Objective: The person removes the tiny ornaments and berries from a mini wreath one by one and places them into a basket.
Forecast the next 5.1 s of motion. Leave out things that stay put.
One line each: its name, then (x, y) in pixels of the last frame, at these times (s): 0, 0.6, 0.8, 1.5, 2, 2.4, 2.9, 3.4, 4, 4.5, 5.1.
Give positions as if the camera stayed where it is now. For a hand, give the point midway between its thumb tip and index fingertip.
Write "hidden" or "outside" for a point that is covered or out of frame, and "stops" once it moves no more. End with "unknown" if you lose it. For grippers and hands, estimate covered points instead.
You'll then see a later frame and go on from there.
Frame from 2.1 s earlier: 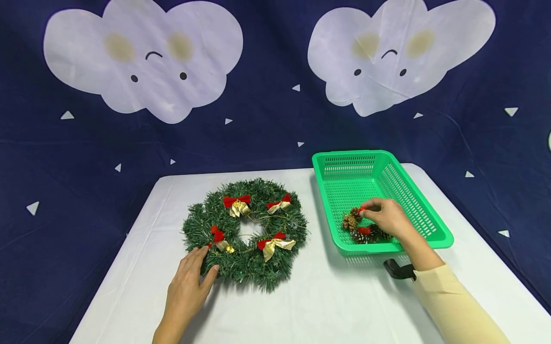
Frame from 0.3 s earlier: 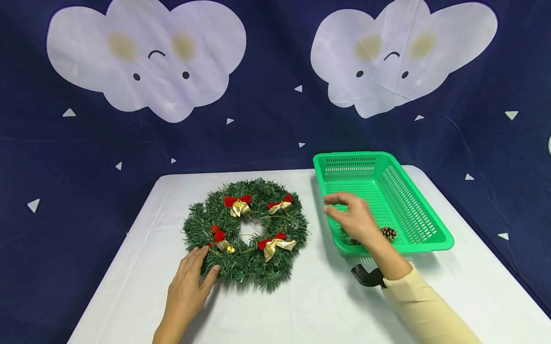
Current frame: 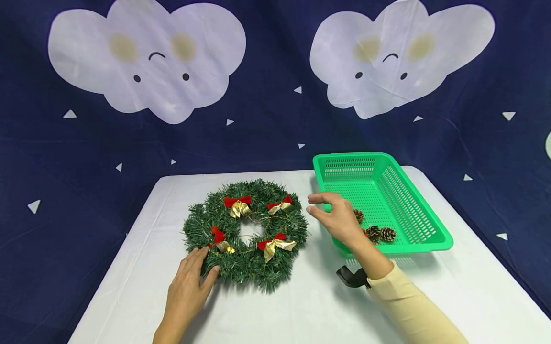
small red berry: (215, 230) (215, 230) (215, 230) (215, 230) (215, 230) (215, 230) (215, 228) (215, 228) (217, 227) (217, 225) (225, 219)
right hand: (308, 204) (281, 204) (269, 205) (238, 218) (219, 222) (215, 224) (211, 226) (213, 227) (214, 226) (214, 224) (224, 218)

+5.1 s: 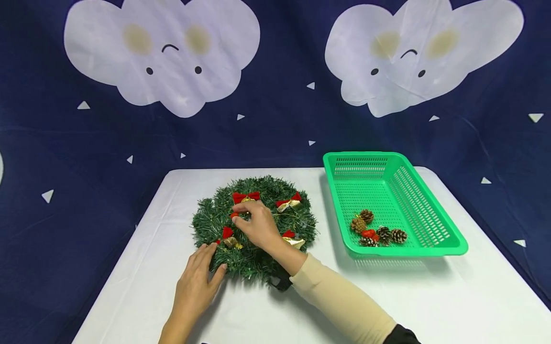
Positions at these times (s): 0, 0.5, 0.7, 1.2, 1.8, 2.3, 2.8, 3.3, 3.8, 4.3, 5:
small red berry: (234, 215) (254, 210) (263, 210) (292, 207) (327, 205) (350, 206) (361, 206) (366, 208) (370, 214) (374, 229) (374, 229)
right hand: (233, 214) (253, 210) (262, 209) (291, 205) (326, 204) (349, 204) (360, 203) (365, 206) (370, 210) (371, 212) (373, 202)

